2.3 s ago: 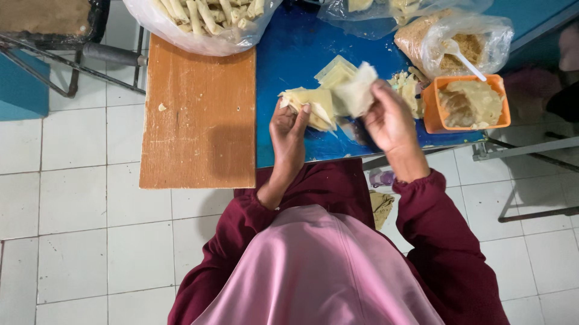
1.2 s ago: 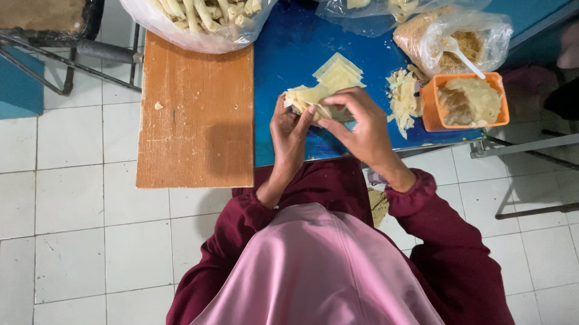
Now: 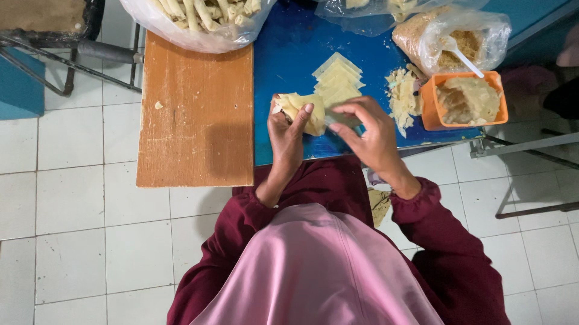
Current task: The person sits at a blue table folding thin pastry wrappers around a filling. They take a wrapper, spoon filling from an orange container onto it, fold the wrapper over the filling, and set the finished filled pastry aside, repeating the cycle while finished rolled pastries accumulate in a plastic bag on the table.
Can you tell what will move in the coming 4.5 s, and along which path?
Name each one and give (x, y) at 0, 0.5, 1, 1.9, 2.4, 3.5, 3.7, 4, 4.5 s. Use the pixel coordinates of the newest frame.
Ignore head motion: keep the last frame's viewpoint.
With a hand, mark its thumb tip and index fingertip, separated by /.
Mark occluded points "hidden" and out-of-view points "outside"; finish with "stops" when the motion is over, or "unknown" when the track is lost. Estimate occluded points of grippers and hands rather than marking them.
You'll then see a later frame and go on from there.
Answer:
stack of pastry wrappers: (303, 110) (310, 105) (289, 99) (307, 94) (305, 105) (297, 114) (296, 112) (295, 112) (314, 114)
thin pastry wrapper: (337, 117) (355, 85) (339, 110) hidden hidden hidden hidden hidden hidden
thin pastry wrapper: hidden hidden hidden hidden hidden (366, 92) (342, 120) (340, 126) hidden
left hand: (310, 107)/(298, 101) (311, 98)/(310, 102) (285, 98)/(282, 93) (284, 105)/(307, 90) (316, 116)/(308, 107) (298, 118)/(294, 107) (296, 118)/(291, 103) (288, 117)/(291, 103) (302, 122)/(315, 111)
right hand: (332, 125)/(337, 110) (366, 91)/(364, 91) (349, 127)/(343, 119) (314, 113)/(319, 101) (320, 121)/(320, 114) (367, 103)/(368, 102) (351, 134)/(345, 127) (347, 143)/(341, 136) (319, 139)/(328, 120)

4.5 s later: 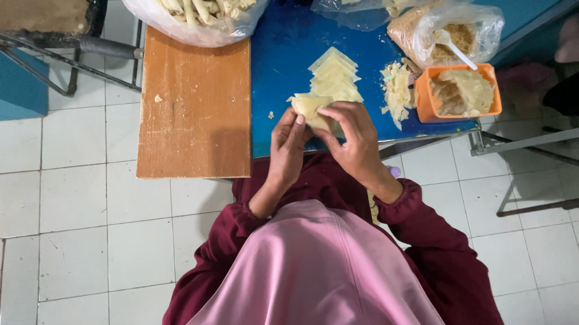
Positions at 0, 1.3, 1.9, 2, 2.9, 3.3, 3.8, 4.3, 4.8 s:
stack of pastry wrappers: (312, 109) (318, 120) (324, 110) (323, 113) (269, 109) stops
thin pastry wrapper: hidden hidden hidden (340, 111) (366, 105) (371, 108) stops
left hand: (299, 115)/(312, 104) (315, 123)/(319, 111) (336, 110)/(331, 102) (330, 108)/(325, 103) (369, 129)/(374, 112) (371, 123)/(375, 105) stops
right hand: (317, 131)/(325, 112) (359, 106)/(360, 105) (339, 122)/(347, 112) (348, 107)/(353, 104) (375, 123)/(377, 114) (453, 112)/(468, 84) (456, 110)/(482, 88) (459, 109)/(481, 91) (467, 100)/(472, 96)

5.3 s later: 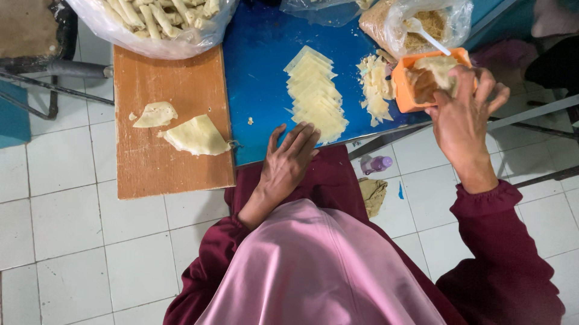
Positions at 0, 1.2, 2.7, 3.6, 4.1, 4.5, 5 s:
left hand: (315, 152)/(317, 131) (316, 151)/(315, 129) (312, 151)/(304, 137) (311, 145)/(304, 127) (307, 120)/(294, 88) (307, 116)/(292, 89) (306, 113)/(292, 89)
right hand: (429, 113)/(440, 108) (375, 128)/(357, 112) (347, 109)/(321, 95) (345, 109)/(303, 100) (336, 92)/(305, 80) (324, 91)/(298, 74) (338, 89)/(295, 79)

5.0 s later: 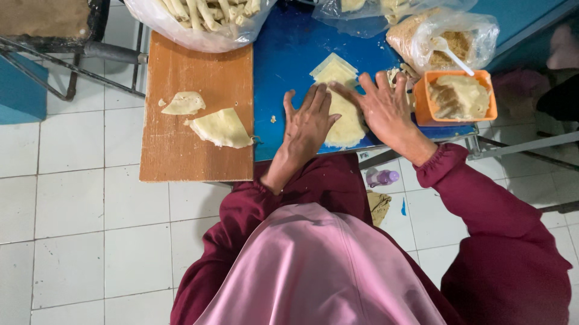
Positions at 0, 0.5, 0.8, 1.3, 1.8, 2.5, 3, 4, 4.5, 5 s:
left hand: (339, 115)/(328, 91) (346, 113)/(329, 94) (346, 112)/(329, 94) (346, 113)/(328, 97) (347, 110)/(331, 95) (333, 122)/(335, 103) (335, 145)/(335, 126) (338, 136)/(337, 131) (340, 137)/(334, 129) (337, 134)/(331, 128)
right hand: (371, 95)/(332, 82) (370, 65)/(331, 54) (368, 62)/(342, 50) (362, 65)/(341, 54) (450, 148)/(460, 101) (379, 139)/(359, 114) (384, 137)/(360, 117) (387, 165)/(376, 151) (465, 66)/(467, 66) (471, 60)/(470, 63)

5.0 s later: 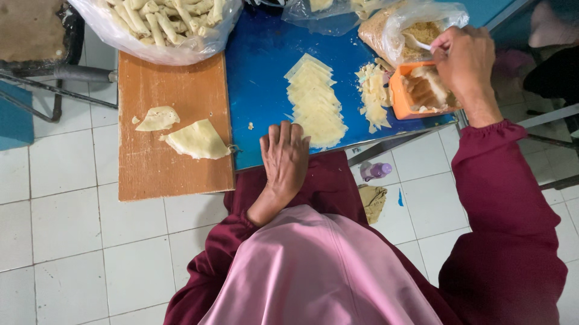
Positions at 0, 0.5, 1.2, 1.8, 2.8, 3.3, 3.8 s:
white plastic spoon: (422, 45) (427, 48) (352, 117) (334, 135) (417, 53) stops
left hand: (308, 139)/(300, 133) (304, 145)/(307, 134) (307, 143)/(303, 132) (305, 142)/(298, 125) (304, 139)/(303, 116) (304, 137)/(305, 109) (320, 149)/(314, 124)
right hand: (440, 48)/(438, 51) (447, 50)/(443, 45) (373, 117)/(366, 113) (355, 136)/(354, 136) (340, 139)/(344, 129) (338, 135)/(339, 130) (333, 140)/(332, 136)

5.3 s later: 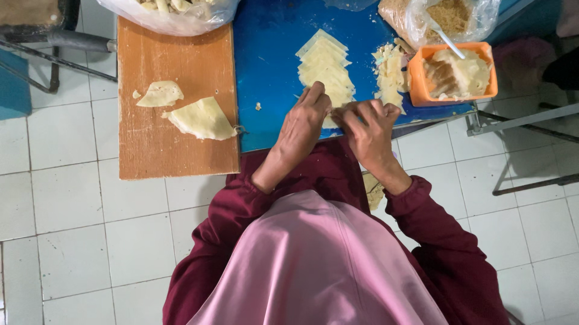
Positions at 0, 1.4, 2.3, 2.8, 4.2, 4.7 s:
white plastic spoon: (445, 38) (445, 38) (445, 38) (445, 38) (445, 25) (441, 48)
left hand: (323, 110)/(325, 107) (322, 140)/(326, 118) (307, 137)/(322, 112) (326, 140)/(327, 115) (313, 121)/(305, 116) (311, 121)/(304, 116)
right hand: (338, 116)/(340, 114) (381, 82)/(379, 74) (339, 128)/(338, 124) (361, 119)/(364, 118) (467, 29)/(461, 25) (467, 59)/(462, 51)

